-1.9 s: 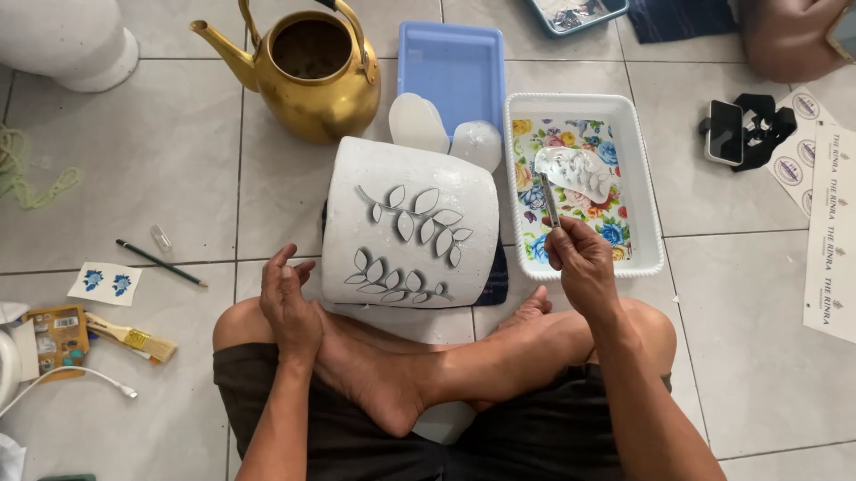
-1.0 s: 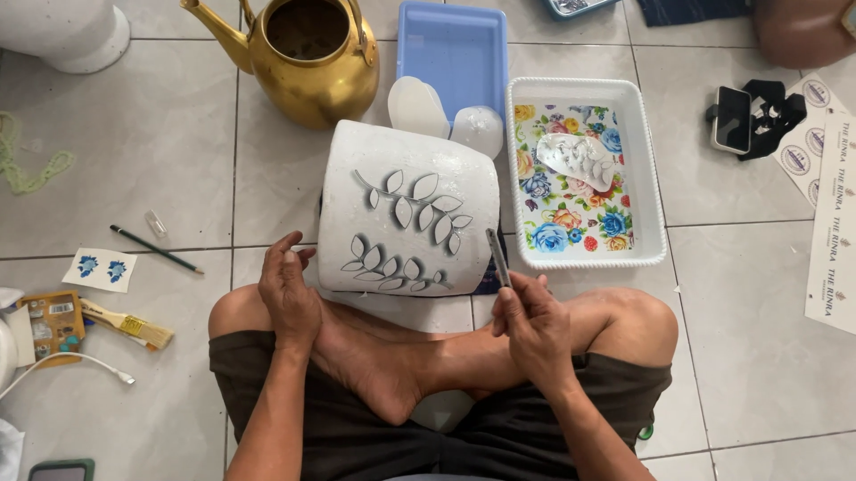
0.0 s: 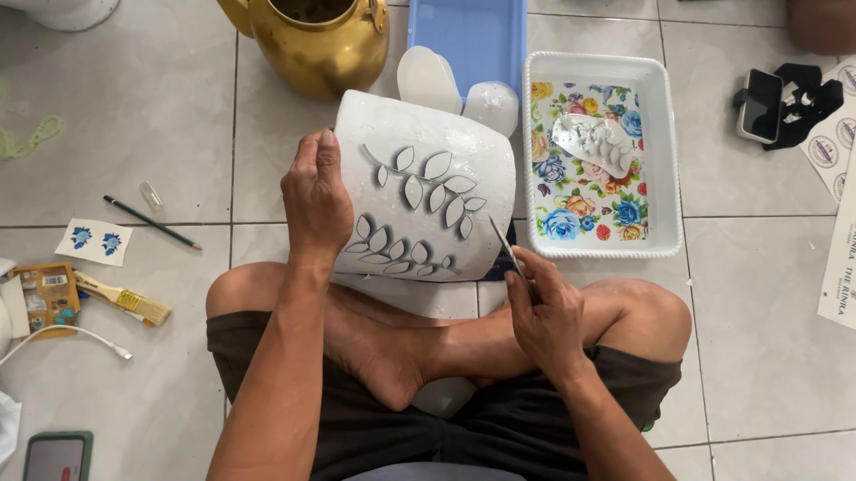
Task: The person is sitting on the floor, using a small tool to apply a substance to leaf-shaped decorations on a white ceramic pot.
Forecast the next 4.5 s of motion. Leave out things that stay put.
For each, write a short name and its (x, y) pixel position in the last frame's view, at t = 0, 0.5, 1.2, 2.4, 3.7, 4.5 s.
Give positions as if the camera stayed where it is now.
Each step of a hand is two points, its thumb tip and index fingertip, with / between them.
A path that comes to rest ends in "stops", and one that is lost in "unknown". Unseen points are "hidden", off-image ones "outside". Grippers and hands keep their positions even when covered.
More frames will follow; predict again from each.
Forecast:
slim metal craft knife: (510, 251) (498, 247) (494, 245) (494, 240) (492, 248) (468, 254)
left hand: (317, 138)/(342, 141) (316, 131)/(341, 141) (315, 127)/(341, 139) (340, 128)/(351, 168) (346, 119)/(324, 164) (344, 116)/(324, 162)
right hand: (514, 274)/(516, 253) (506, 269)/(503, 252) (501, 264)/(497, 246) (504, 260)/(498, 243) (494, 267)/(497, 255) (455, 274)/(459, 281)

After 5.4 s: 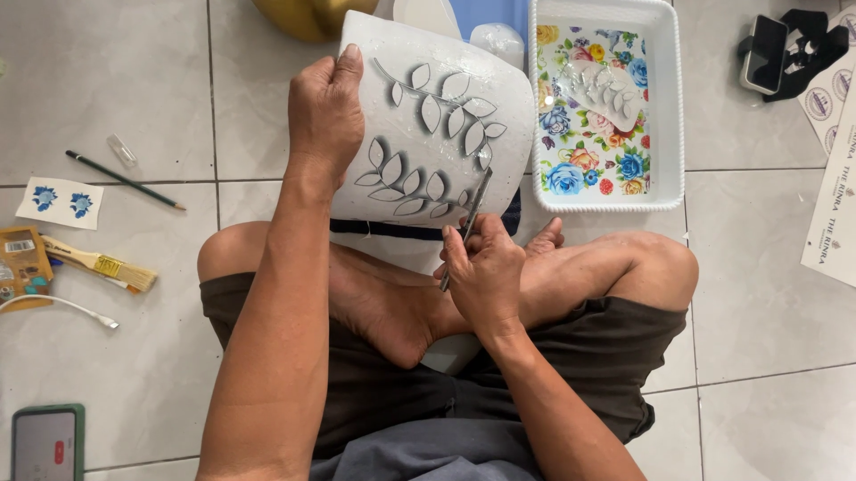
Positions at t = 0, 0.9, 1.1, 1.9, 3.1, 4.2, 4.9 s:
slim metal craft knife: (468, 224) (455, 234) (455, 238) (535, 181) (535, 156) (536, 150) (540, 139)
left hand: (350, 45)/(329, 98) (349, 46)/(332, 98) (349, 46)/(332, 98) (354, 59)/(336, 112) stops
right hand: (449, 226)/(460, 239) (432, 230)/(446, 247) (434, 238)/(453, 259) (549, 201)/(546, 185) (554, 157)/(549, 153) (554, 148)/(549, 146) (560, 129)/(553, 131)

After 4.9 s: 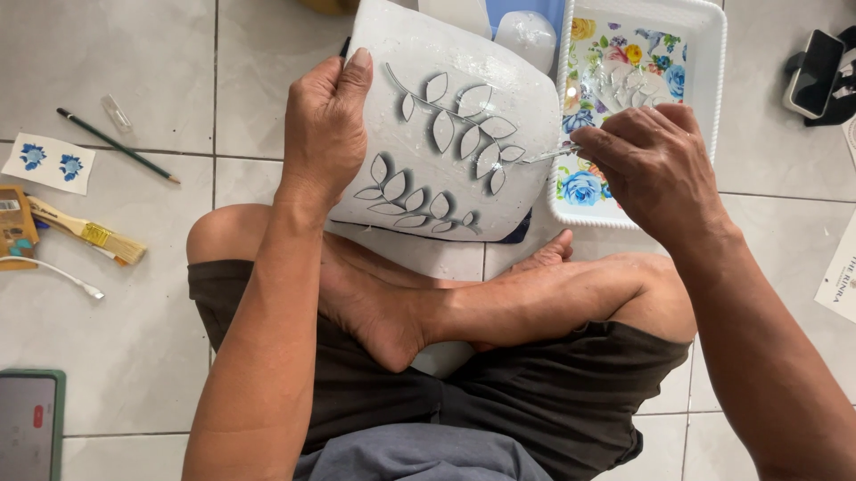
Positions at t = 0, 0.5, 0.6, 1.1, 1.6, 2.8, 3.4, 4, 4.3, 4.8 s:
slim metal craft knife: (562, 151) (562, 141) (562, 140) (563, 134) (561, 125) (607, 156) (572, 173) (568, 171) (557, 172) (555, 198)
left hand: (364, 50)/(335, 107) (364, 50)/(333, 109) (361, 51)/(333, 109) (363, 51)/(335, 111) (361, 55)/(330, 111) (368, 28)/(346, 89) (372, 14)/(339, 74) stops
right hand: (584, 143)/(577, 145) (587, 124)/(577, 127) (589, 123)/(573, 125) (593, 120)/(575, 116) (604, 96)/(572, 107) (608, 175)/(610, 159) (588, 187)/(584, 170) (583, 187)/(580, 168) (576, 190)/(570, 173) (569, 216)/(566, 196)

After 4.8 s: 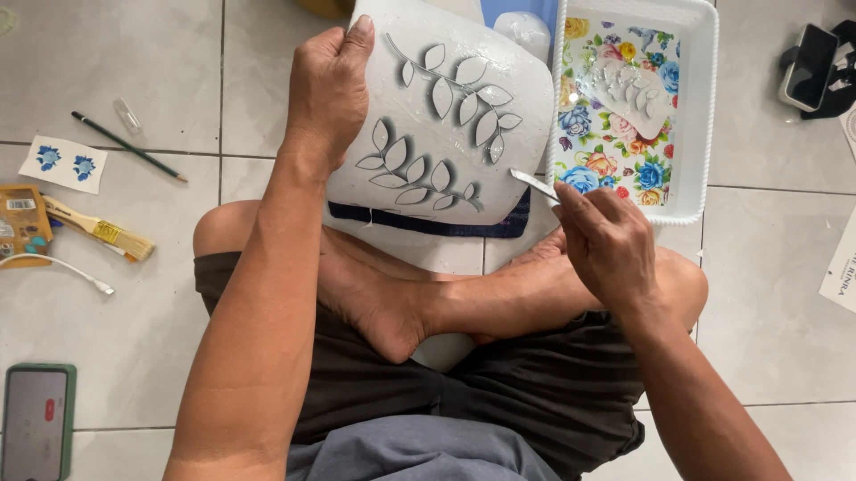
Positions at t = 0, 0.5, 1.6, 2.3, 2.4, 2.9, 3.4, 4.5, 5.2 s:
white ceramic pot with leaf decals: (447, 108) (433, 120) stops
slim metal craft knife: (546, 191) (570, 208) (580, 198) (587, 189) stops
left hand: (364, 16)/(334, 73) (479, 151)/(446, 117) (541, 109)/(527, 128) outside/(551, 32) outside/(543, 41) outside/(519, 11) outside/(565, 27) outside/(551, 27) (548, 18)/(550, 18)
right hand: (560, 208)/(557, 188) (573, 217)/(577, 200) (583, 208)/(581, 197) (588, 202)/(587, 184) (588, 199)/(585, 182) stops

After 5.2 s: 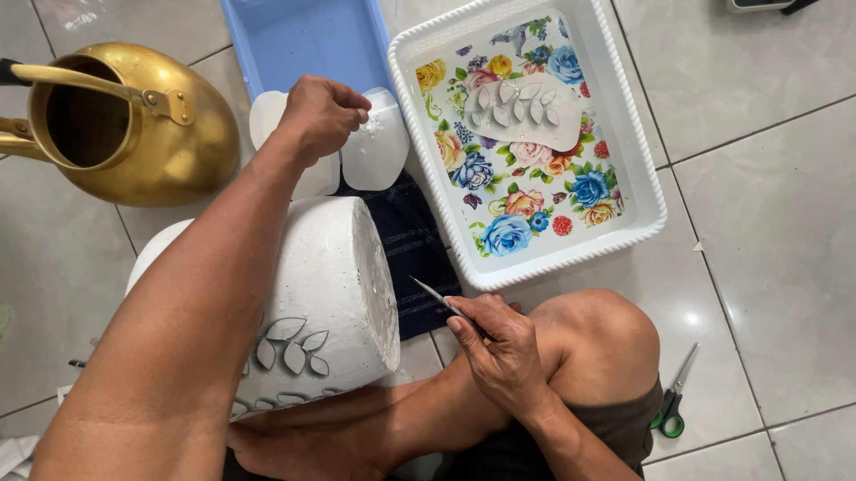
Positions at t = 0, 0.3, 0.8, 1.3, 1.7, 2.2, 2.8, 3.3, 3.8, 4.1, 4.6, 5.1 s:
white ceramic pot with leaf decals: (267, 307) (267, 307) (267, 307) (267, 307) (267, 307) (267, 307) (270, 295) (280, 286) stops
slim metal craft knife: (451, 309) (451, 310) (451, 309) (450, 308) (449, 305) (454, 283) (432, 290) (362, 298) (334, 314) (323, 312) stops
left hand: (364, 117)/(370, 111) (360, 121)/(367, 113) (384, 135)/(365, 106) (382, 121)/(360, 121) (374, 79)/(368, 104) (36, 240)/(42, 224) (108, 296)/(170, 293) (120, 306)/(178, 315) (116, 314)/(172, 329) stops
right hand: (450, 320)/(447, 299) (450, 318)/(446, 300) (450, 319)/(448, 297) (449, 318)/(447, 296) (450, 315)/(446, 295) (466, 307)/(454, 291) (442, 306)/(429, 307) (377, 316)/(382, 311) (338, 317)/(351, 303) (322, 318)/(343, 304) stops

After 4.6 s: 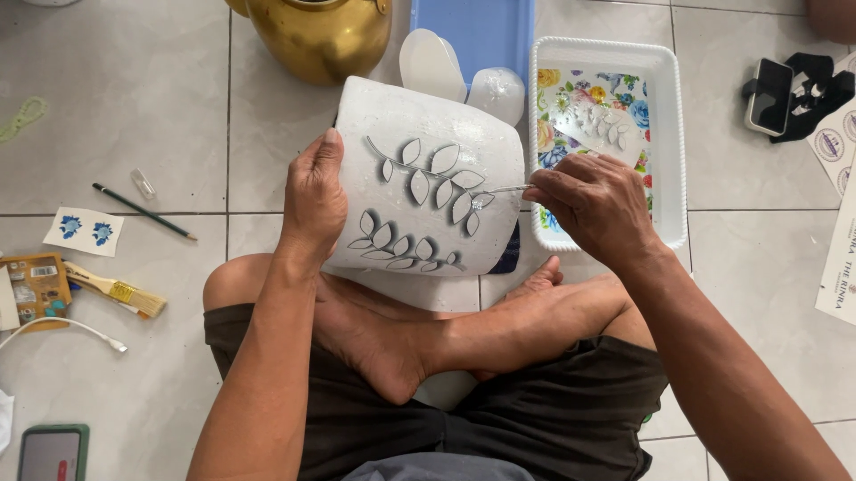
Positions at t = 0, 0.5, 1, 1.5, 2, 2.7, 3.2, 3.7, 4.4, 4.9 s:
slim metal craft knife: (519, 188) (518, 189) (518, 189) (516, 188) (518, 186) (524, 190) (527, 201) (529, 206) (529, 194) (500, 179)
left hand: (324, 132)/(349, 168) (325, 129)/(348, 167) (325, 128)/(349, 167) (323, 130)/(347, 166) (321, 131)/(343, 169) (322, 132)/(343, 168) (324, 130)/(345, 167) (324, 130)/(345, 167) (327, 127)/(318, 176) (324, 130)/(317, 176)
right hand: (526, 188)/(534, 185) (525, 186)/(533, 184) (523, 186)/(528, 183) (522, 188)/(527, 184) (523, 183)/(529, 181) (533, 189)/(535, 189) (537, 210)/(542, 208) (542, 216)/(545, 218) (545, 193)/(540, 191) (502, 177)/(512, 174)

